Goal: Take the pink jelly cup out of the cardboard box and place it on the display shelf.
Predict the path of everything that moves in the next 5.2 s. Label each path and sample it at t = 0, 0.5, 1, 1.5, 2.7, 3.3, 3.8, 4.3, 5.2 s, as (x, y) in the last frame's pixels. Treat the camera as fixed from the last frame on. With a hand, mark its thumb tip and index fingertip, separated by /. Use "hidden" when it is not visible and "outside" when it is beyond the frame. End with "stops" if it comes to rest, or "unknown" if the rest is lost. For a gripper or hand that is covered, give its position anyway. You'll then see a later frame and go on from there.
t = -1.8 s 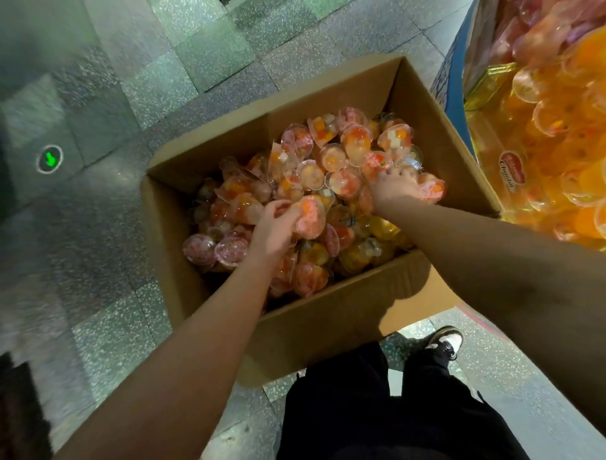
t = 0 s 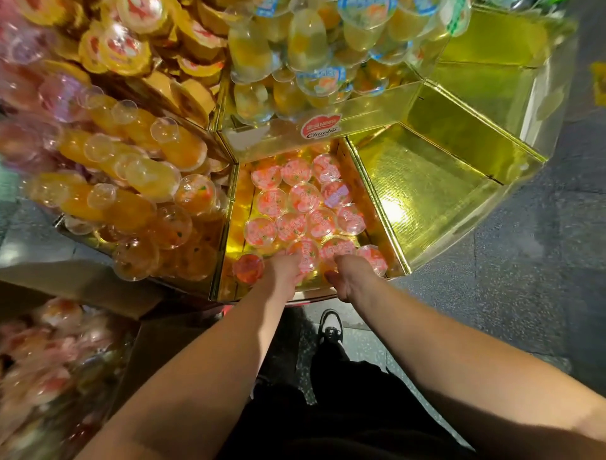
pink jelly cup: hidden hidden hidden hidden hidden outside outside (80, 414) (254, 259)
pink jelly cup with purple label: hidden hidden hidden hidden hidden (51, 455) outside (128, 395) (338, 229)
right hand: (333, 264)/(333, 261) (320, 267)/(320, 260) (349, 252)/(352, 244) (354, 272)/(335, 245) (66, 446)/(78, 420) outside/(77, 415) (19, 459)/(40, 420) (150, 382)/(156, 368) (339, 233)/(343, 234)

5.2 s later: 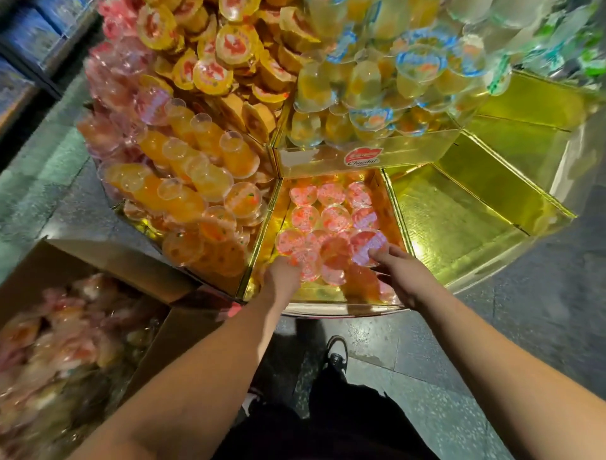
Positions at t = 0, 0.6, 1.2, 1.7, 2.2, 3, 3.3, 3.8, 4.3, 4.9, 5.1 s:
pink jelly cup: (281, 267) (281, 270) (277, 271) (317, 271) stops
pink jelly cup with purple label: (368, 248) (368, 264) (359, 268) (329, 231) (305, 186) stops
pink jelly cup: (146, 304) (146, 304) (146, 304) (146, 304) (146, 304) (146, 304) (146, 304) (146, 304) (146, 303) (137, 297) (123, 299)
left hand: (300, 267)/(296, 265) (299, 266)/(291, 253) (299, 268)/(286, 261) (306, 221)/(307, 227) (297, 196)/(291, 194) (199, 305)/(203, 301) (56, 427)/(64, 418) outside outside outside outside
right hand: (367, 253)/(370, 255) (372, 268)/(371, 265) (361, 271)/(359, 268) (330, 236)/(332, 238) (307, 191)/(306, 192) (243, 291)/(240, 300) (99, 387)/(110, 389) (79, 409)/(91, 392) (102, 338)/(97, 304) (123, 314)/(117, 297) (102, 321)/(108, 295)

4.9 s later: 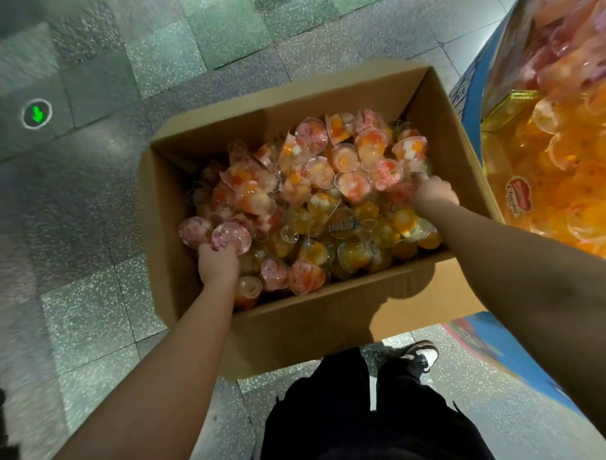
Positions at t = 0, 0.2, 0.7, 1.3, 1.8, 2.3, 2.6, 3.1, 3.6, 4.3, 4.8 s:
pink jelly cup: (231, 238) (243, 234) (463, 223) outside outside outside outside outside stops
pink jelly cup: (423, 187) (432, 182) (552, 257) outside outside outside outside outside stops
pink jelly cup: (402, 193) (402, 193) (402, 193) (402, 193) (402, 193) (402, 193) (402, 193) (402, 193) (402, 193) (402, 193) (430, 199)
left hand: (231, 239)/(217, 242) (242, 240)/(227, 237) (476, 228)/(445, 214) outside outside outside outside outside (568, 251)/(560, 237) (371, 197)/(354, 192) (356, 181)/(326, 175)
right hand: (419, 194)/(419, 174) (421, 189)/(435, 170) (581, 261)/(563, 243) outside outside outside outside outside outside (435, 217)/(444, 217) (440, 212)/(444, 196)

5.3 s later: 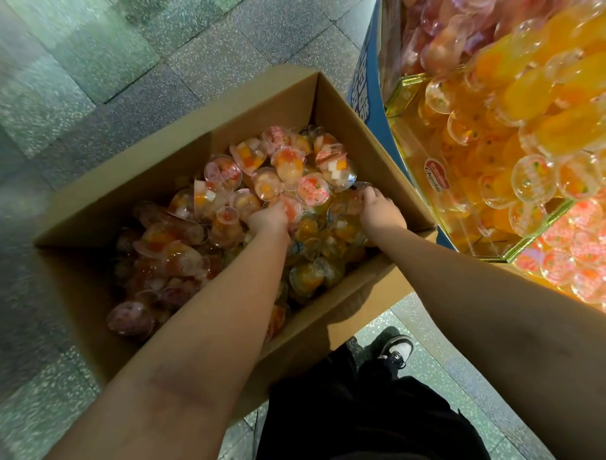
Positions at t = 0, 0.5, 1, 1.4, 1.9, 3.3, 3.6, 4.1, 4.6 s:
pink jelly cup: (285, 211) (304, 216) (463, 254) outside outside outside outside stops
pink jelly cup: (356, 200) (364, 220) (518, 271) outside outside outside outside stops
left hand: (284, 197)/(279, 210) (288, 209)/(276, 203) (464, 211)/(468, 223) outside outside outside outside (583, 238)/(562, 230) (306, 248)/(292, 238)
right hand: (370, 205)/(363, 187) (380, 206)/(371, 200) (557, 264)/(514, 249) outside outside outside outside outside (381, 241)/(383, 244)

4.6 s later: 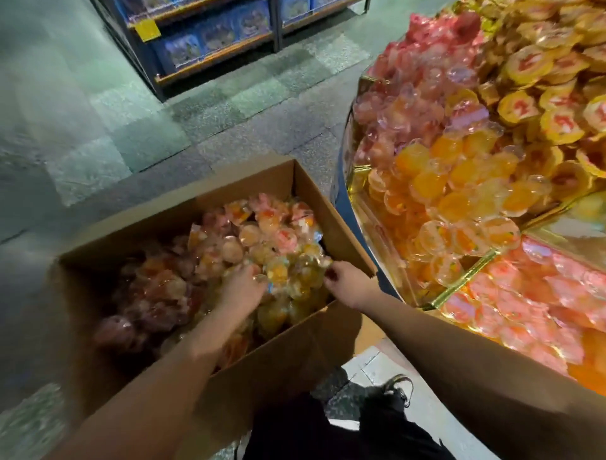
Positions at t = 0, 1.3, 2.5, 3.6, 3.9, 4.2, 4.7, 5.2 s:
pink jelly cup: (269, 220) (277, 224) (543, 297) (529, 273) (538, 273) stops
pink jelly cup: (285, 240) (319, 246) (587, 339) (602, 348) (602, 348) outside stops
left hand: (267, 278)/(259, 271) (282, 249)/(298, 236) (538, 296)/(531, 296) (531, 273)/(521, 276) (541, 280)/(539, 285) (541, 284)/(527, 282) (440, 276)/(435, 271) (231, 281)/(226, 276)
right hand: (325, 277)/(329, 280) (314, 251)/(326, 249) (583, 359)/(586, 347) (584, 352)/(588, 346) (594, 354)/(589, 358) outside/(593, 365) (490, 313)/(491, 310) (314, 268)/(310, 264)

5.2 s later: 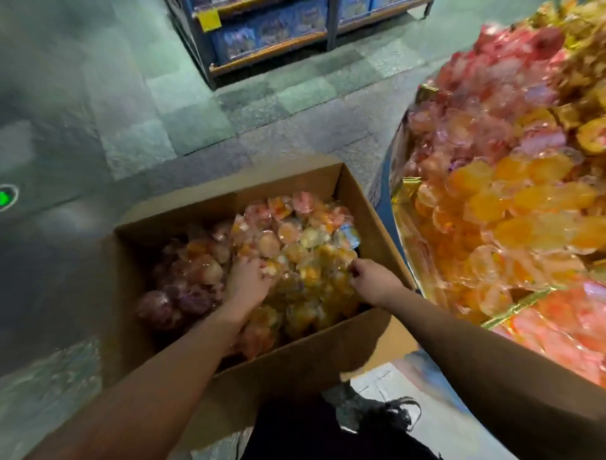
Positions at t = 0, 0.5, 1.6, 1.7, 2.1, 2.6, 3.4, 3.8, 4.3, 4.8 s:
pink jelly cup: (246, 251) (246, 249) (286, 255) (315, 265) (468, 302) (598, 362) (598, 353) (602, 354) stops
pink jelly cup: (288, 230) (287, 229) (352, 265) (366, 272) (508, 318) outside outside outside outside outside
left hand: (269, 275)/(264, 270) (256, 252)/(245, 246) (271, 251)/(270, 247) (305, 256)/(310, 255) (450, 278)/(461, 286) outside/(576, 339) (595, 338)/(587, 349) (605, 337)/(584, 337) outside/(583, 335) outside/(566, 331)
right hand: (353, 275)/(349, 271) (276, 229)/(290, 218) (345, 295)/(342, 262) (357, 302)/(356, 270) (510, 343)/(481, 312) outside outside outside/(601, 392) outside/(597, 384) outside/(597, 387)

